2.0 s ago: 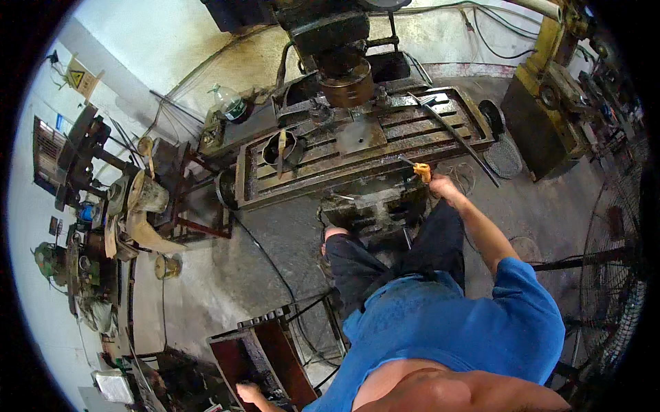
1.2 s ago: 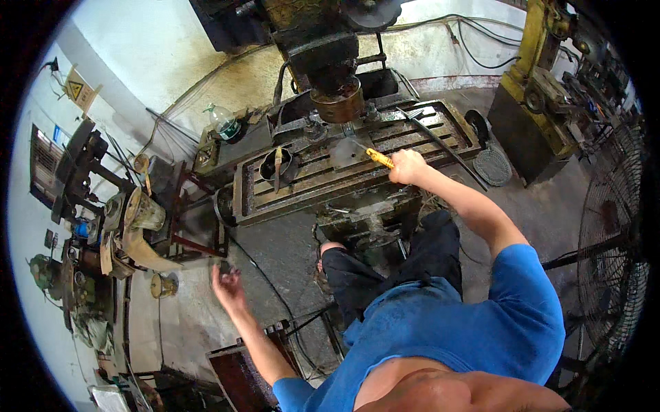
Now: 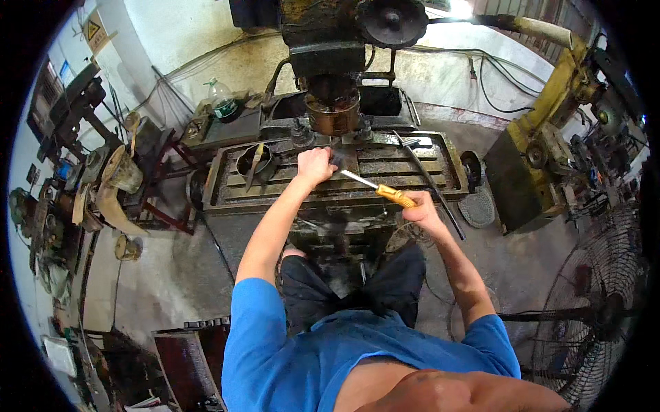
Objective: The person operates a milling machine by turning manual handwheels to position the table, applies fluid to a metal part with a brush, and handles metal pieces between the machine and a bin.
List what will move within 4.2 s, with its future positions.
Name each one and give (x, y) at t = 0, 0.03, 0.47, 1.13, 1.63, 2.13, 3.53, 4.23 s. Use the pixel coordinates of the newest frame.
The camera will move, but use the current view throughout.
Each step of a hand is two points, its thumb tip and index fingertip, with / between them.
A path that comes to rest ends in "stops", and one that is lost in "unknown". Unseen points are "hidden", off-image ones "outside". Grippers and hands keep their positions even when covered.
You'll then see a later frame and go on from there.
yellow air blow gun: (390, 193) (388, 195) (389, 210) stops
long feed lever with pale handle: (519, 25) (519, 25) (519, 25) (519, 25) (513, 69) (493, 83) (492, 90) (493, 90)
small dark metal part: (334, 159) (335, 159) (337, 151) (336, 143) (338, 141) (332, 143) (333, 144) (368, 220)
left hand: (330, 168)/(328, 155) (331, 170)/(330, 156) (336, 158)/(334, 150) (338, 149)/(327, 147) (335, 149)/(323, 148) (336, 149)/(324, 148) (337, 149)/(325, 148) (369, 219)/(363, 228)
right hand: (408, 208)/(397, 196) (404, 212)/(394, 201) (397, 227)/(396, 219) (586, 57)/(579, 24) (571, 116)/(545, 77) (538, 135)/(527, 115) (526, 138)/(522, 122) (528, 141)/(523, 115)

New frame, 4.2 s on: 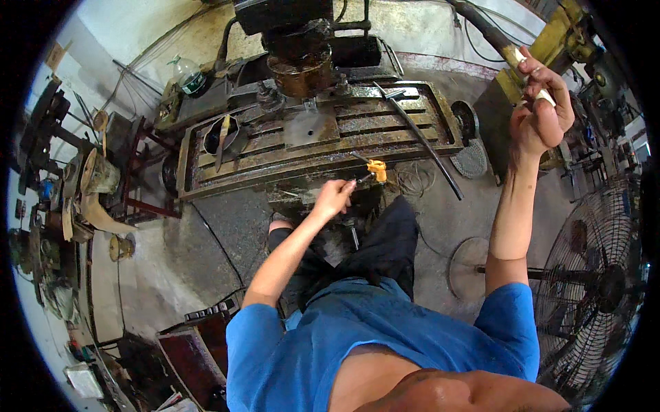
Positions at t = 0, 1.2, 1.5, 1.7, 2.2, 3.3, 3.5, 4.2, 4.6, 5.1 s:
yellow air blow gun: (376, 169) (376, 169) (376, 169) (376, 169) (376, 169) (376, 169) (376, 169) (376, 169) (378, 168) (340, 134)
long feed lever with pale handle: (493, 36) (483, 45) (478, 49) (478, 53) (465, 46) (510, 14) outside hidden hidden hidden
small dark metal part: (355, 183) (278, 229) (269, 236) (257, 243) (196, 288) hidden hidden hidden hidden hidden
small dark metal part: hidden hidden hidden hidden hidden hidden hidden hidden (193, 370) (165, 274)
left hand: (355, 182)/(350, 192) (286, 229)/(287, 228) (273, 236)/(272, 234) (259, 241)/(259, 237) (195, 284)/(196, 280) (215, 388)/(215, 389) (210, 387)/(213, 388) (208, 378)/(211, 381) (180, 364)/(182, 364) (155, 273)/(159, 269)
right hand: (543, 99)/(536, 68) (526, 112)/(519, 86) (516, 119)/(512, 95) (515, 121)/(507, 101) (502, 112)/(498, 94) (557, 47)/(551, 36) unknown

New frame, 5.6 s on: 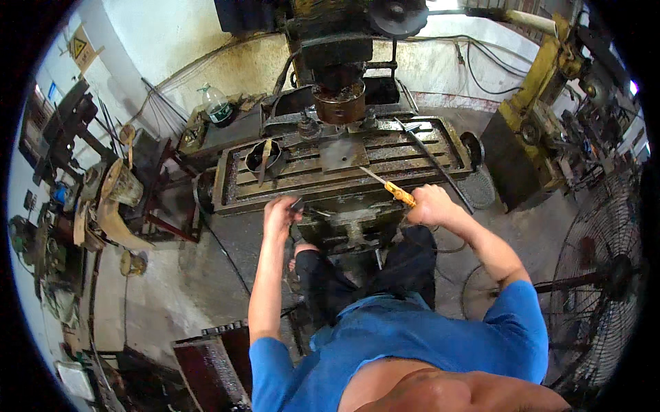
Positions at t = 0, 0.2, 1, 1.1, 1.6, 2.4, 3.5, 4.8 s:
yellow air blow gun: (397, 192) (401, 208) (399, 192) stops
long feed lever with pale handle: (513, 16) (513, 16) (513, 16) (513, 16) (513, 16) (488, 55) (487, 58) (483, 65)
small dark metal part: (296, 206) (339, 162) (340, 144) (342, 140) (339, 135) (338, 134) (336, 135) hidden
left hand: (292, 198)/(296, 200) (338, 160)/(338, 163) (337, 151)/(336, 144) (340, 147)/(339, 142) (343, 140)/(331, 135) (340, 140)/(329, 140) (340, 140)/(328, 141) (263, 179)/(256, 168)
right hand: (415, 213)/(420, 208) (423, 226)/(426, 219) (411, 203)/(409, 196) (414, 209)/(412, 202) (480, 143)/(475, 125) (536, 95)/(525, 78) (531, 92)/(524, 75) (522, 111)/(517, 89)

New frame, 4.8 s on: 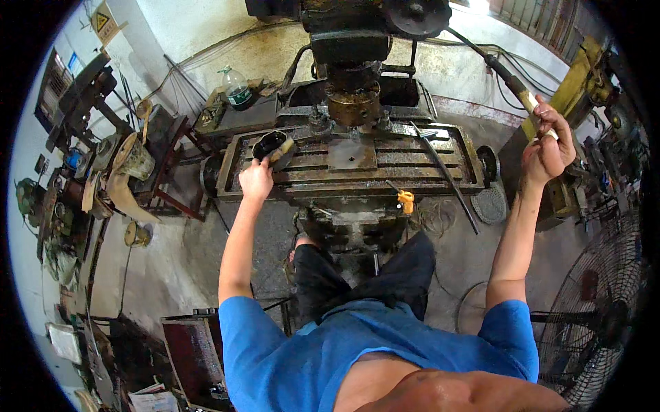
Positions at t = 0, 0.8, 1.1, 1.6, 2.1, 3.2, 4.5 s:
long feed lever with pale handle: (510, 80) (511, 87) (513, 92) (505, 97) (499, 105) (511, 87) (529, 13)
wooden-handled brush: (274, 156) (326, 150) (334, 132) (344, 140) (344, 148) (353, 145) (294, 155)
left hand: (271, 169)/(265, 157) (320, 159)/(316, 158) (333, 135)/(330, 140) (340, 144)/(335, 149) (330, 155)/(328, 153) (340, 152)/(341, 153) (289, 162)/(289, 162)
right hand: (547, 137)/(545, 112) (548, 147)/(548, 122) (542, 148)/(543, 123) (533, 156)/(531, 138) (521, 165)/(520, 149) (543, 135)/(540, 119) (314, 321)/(293, 318)

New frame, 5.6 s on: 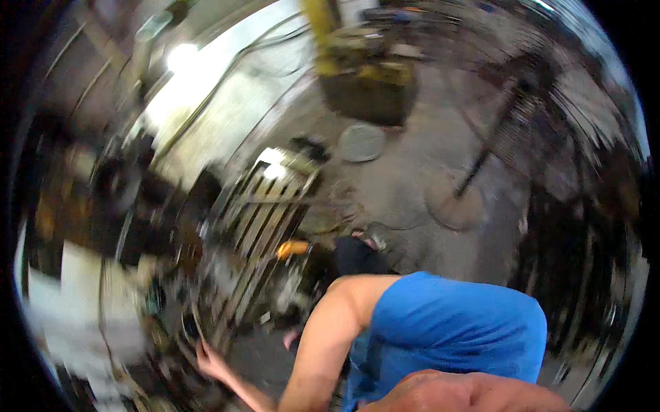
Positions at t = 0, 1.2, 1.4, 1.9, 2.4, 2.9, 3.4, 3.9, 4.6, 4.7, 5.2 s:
yellow air blow gun: (292, 249) (309, 228) (306, 218) (248, 233) (289, 312) (306, 363) (303, 361) (309, 357) (308, 356) (309, 360) (277, 348)
wooden-handled brush: (198, 324) (196, 303) stops
small dark metal part: hidden hidden hidden hidden hidden hidden hidden hidden hidden outside (249, 370)
left hand: (203, 341)/(201, 339) (212, 344)/(202, 341) (228, 365)/(219, 360) (244, 366)/(238, 360) (263, 357)/(257, 349) outside outside outside outside outside (238, 372)/(242, 369)
right hand: outside (318, 240)/(313, 235) (315, 234)/(304, 226) (265, 236)/(268, 227) (311, 299)/(307, 290) (318, 353)/(311, 347) (316, 355)/(306, 351) (320, 347)/(310, 344) (322, 341)/(312, 336) (321, 346)/(312, 341) (299, 336)/(294, 327)

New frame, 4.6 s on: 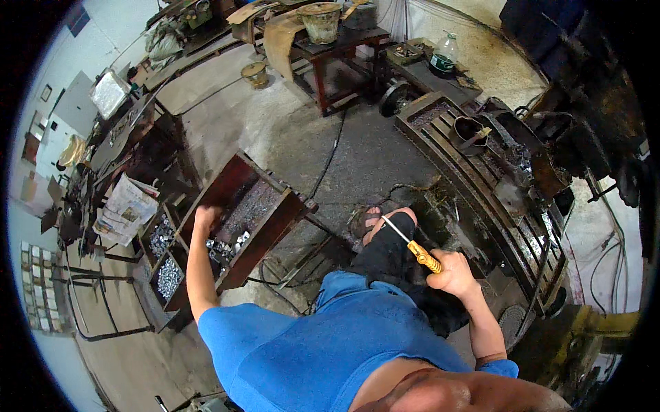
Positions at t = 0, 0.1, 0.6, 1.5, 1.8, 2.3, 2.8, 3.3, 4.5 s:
yellow air blow gun: (423, 255) (420, 256) (438, 223) (504, 265) stops
long feed lever with pale handle: hidden hidden hidden hidden hidden hidden (631, 264) (636, 266) (617, 273)
small dark metal part: hidden (231, 190) (397, 168) (505, 191) (518, 191) (515, 182) (517, 184) (517, 185) hidden
left hand: (219, 207)/(218, 207) (229, 182)/(231, 182) (398, 156)/(398, 160) (502, 194)/(507, 186) (511, 194)/(514, 189) (516, 190)/(514, 181) (516, 191)/(508, 179) (515, 189)/(508, 180) (356, 150)/(360, 138)
right hand: (435, 274)/(439, 264) (433, 274)/(435, 262) (446, 252)/(450, 245) (501, 275)/(503, 271) (501, 291)/(503, 285) unknown

